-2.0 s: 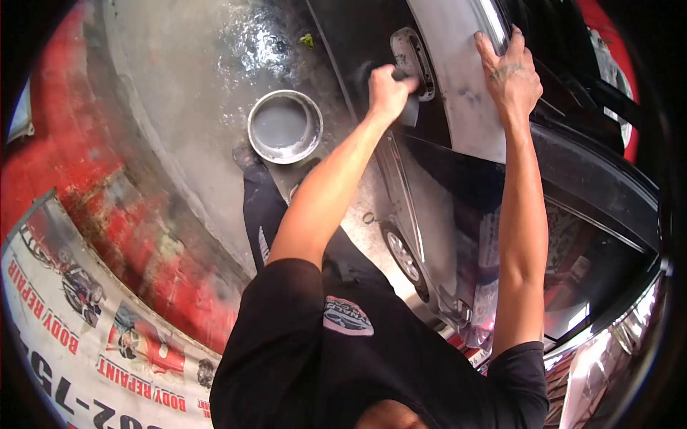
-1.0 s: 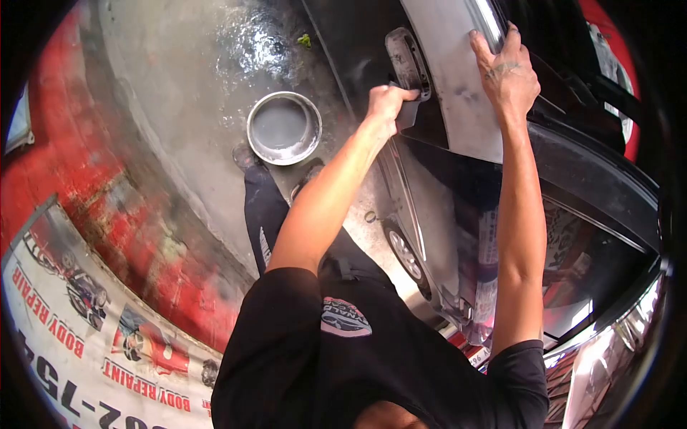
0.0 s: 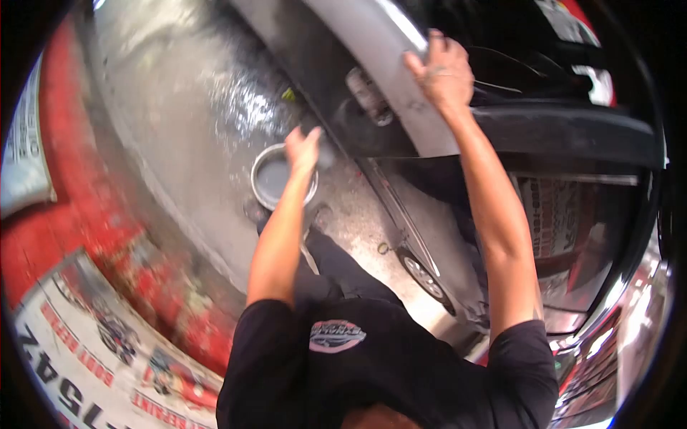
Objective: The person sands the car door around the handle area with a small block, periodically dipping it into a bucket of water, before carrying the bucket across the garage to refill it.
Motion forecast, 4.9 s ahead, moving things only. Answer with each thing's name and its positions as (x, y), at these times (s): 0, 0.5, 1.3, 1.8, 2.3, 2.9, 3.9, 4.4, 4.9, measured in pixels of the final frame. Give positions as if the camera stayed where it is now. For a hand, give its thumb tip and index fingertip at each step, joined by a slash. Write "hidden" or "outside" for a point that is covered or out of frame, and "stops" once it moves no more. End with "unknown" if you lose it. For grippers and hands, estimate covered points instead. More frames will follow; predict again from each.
small sanding block wrapped in gray sandpaper: (321, 149) (214, 288) (320, 249) (410, 212) (334, 221) (286, 183) (349, 113) (372, 103) (370, 108)
left hand: (319, 129)/(311, 129) (210, 273)/(204, 278) unknown
right hand: (410, 54)/(435, 30) outside (399, 224)/(395, 204) (411, 222)/(406, 203) (344, 245)/(343, 207) (449, 57)/(463, 37) (439, 49)/(456, 39) (444, 59)/(435, 43) (442, 56)/(436, 40)

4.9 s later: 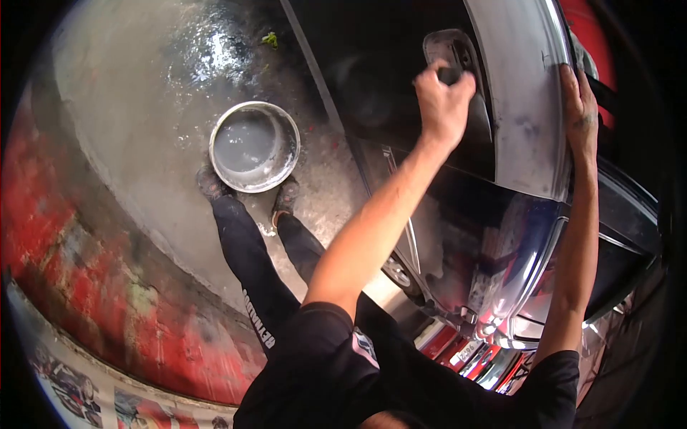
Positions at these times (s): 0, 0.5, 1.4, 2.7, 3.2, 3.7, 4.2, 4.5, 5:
small sanding block wrapped in gray sandpaper: (464, 97) (464, 90) (469, 101) (456, 112) (468, 72) (428, 65) (453, 118) (466, 120) (487, 128)
left hand: (466, 78)/(462, 80) (461, 66)/(459, 75) (464, 79)/(459, 84) (454, 89)/(454, 94) (463, 53)/(463, 60) (427, 39)/(425, 42) (462, 101)/(454, 93) (454, 114)/(459, 105) (475, 132)/(484, 113)
right hand: (570, 83)/(567, 60) (567, 69)/(571, 62) (567, 70)/(572, 64) (565, 85)/(562, 57) (567, 83)/(566, 57) (562, 73)/(565, 59) (566, 71)/(567, 61) (563, 82)/(562, 61) (564, 82)/(561, 60)

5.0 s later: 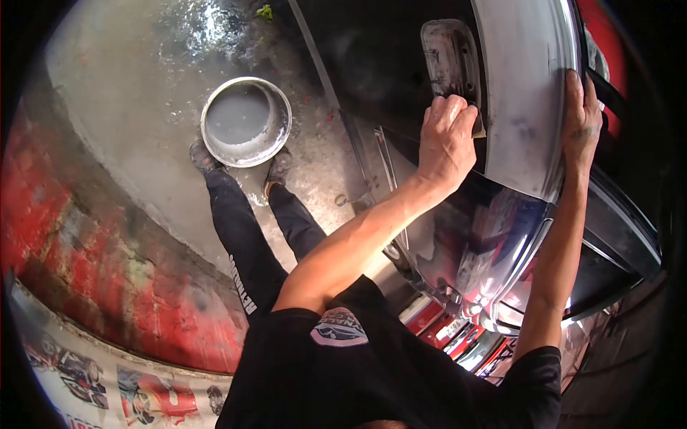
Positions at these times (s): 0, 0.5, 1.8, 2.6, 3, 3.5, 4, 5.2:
small sanding block wrapped in gray sandpaper: (477, 124) (471, 122) (435, 124) (428, 133) (360, 97) (433, 124) (435, 118) (437, 124)
left hand: (464, 128)/(475, 110) (457, 122)/(466, 108) (448, 101)/(439, 98) (429, 104)/(424, 97) (356, 63)/(348, 65) (431, 103)/(427, 100) (455, 98)/(447, 90) (449, 102)/(440, 92)

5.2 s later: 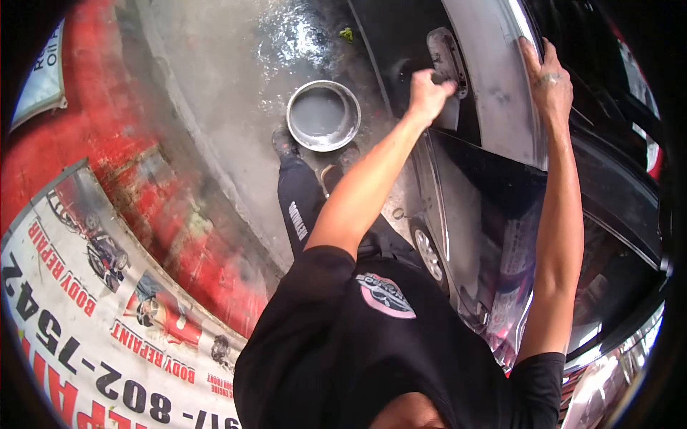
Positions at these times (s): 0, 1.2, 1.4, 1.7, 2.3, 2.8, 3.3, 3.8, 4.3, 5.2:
small sanding block wrapped in gray sandpaper: (448, 103) (447, 88) (453, 104) (453, 104) (429, 114) (242, 199) (237, 176) hidden hidden hidden
left hand: (453, 86)/(448, 80) (453, 80)/(447, 75) (457, 86)/(452, 80) (458, 88)/(454, 82) (442, 115)/(435, 105) (240, 184)/(232, 185) (234, 160)/(222, 157) outside unknown
right hand: (522, 42)/(543, 39) (525, 45)/(545, 39) (525, 43)/(546, 39) (526, 43)/(546, 38) outside (418, 224)/(418, 209) (500, 278)/(495, 262) outside outside outside

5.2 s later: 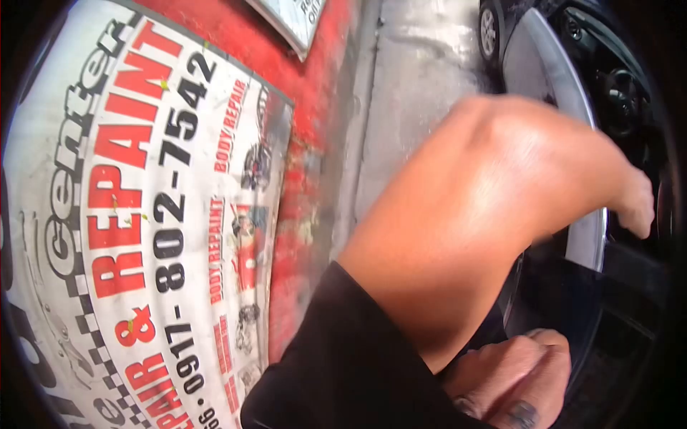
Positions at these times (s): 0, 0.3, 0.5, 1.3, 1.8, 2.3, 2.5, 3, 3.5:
small sanding block wrapped in gray sandpaper: hidden hidden hidden (377, 194) (438, 142) (461, 268) (480, 236) (500, 204) (464, 196)
left hand: (622, 227)/(624, 231) (609, 226)/(612, 231) (580, 212)/(586, 214) (371, 185)/(369, 178) (441, 134)/(447, 137) unknown
right hand: outside outside (503, 327)/(497, 310) (475, 243)/(485, 211) (438, 167)/(447, 141) (462, 268)/(462, 269) (480, 240)/(481, 239) (499, 207)/(503, 204) (467, 199)/(471, 203)

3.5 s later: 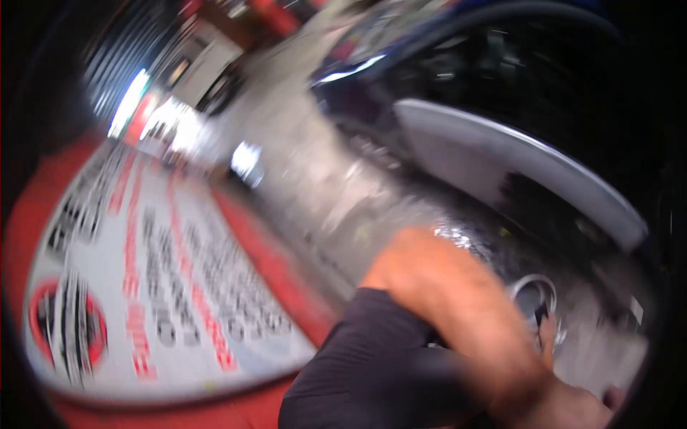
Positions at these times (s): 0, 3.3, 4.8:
small sanding block wrapped in gray sandpaper: (540, 314) (410, 333) (518, 298)
left hand: outside (587, 180)/(588, 161) (612, 163)/(604, 148)
right hand: (544, 316)/(546, 310) (407, 334)/(409, 333) (515, 299)/(516, 298)

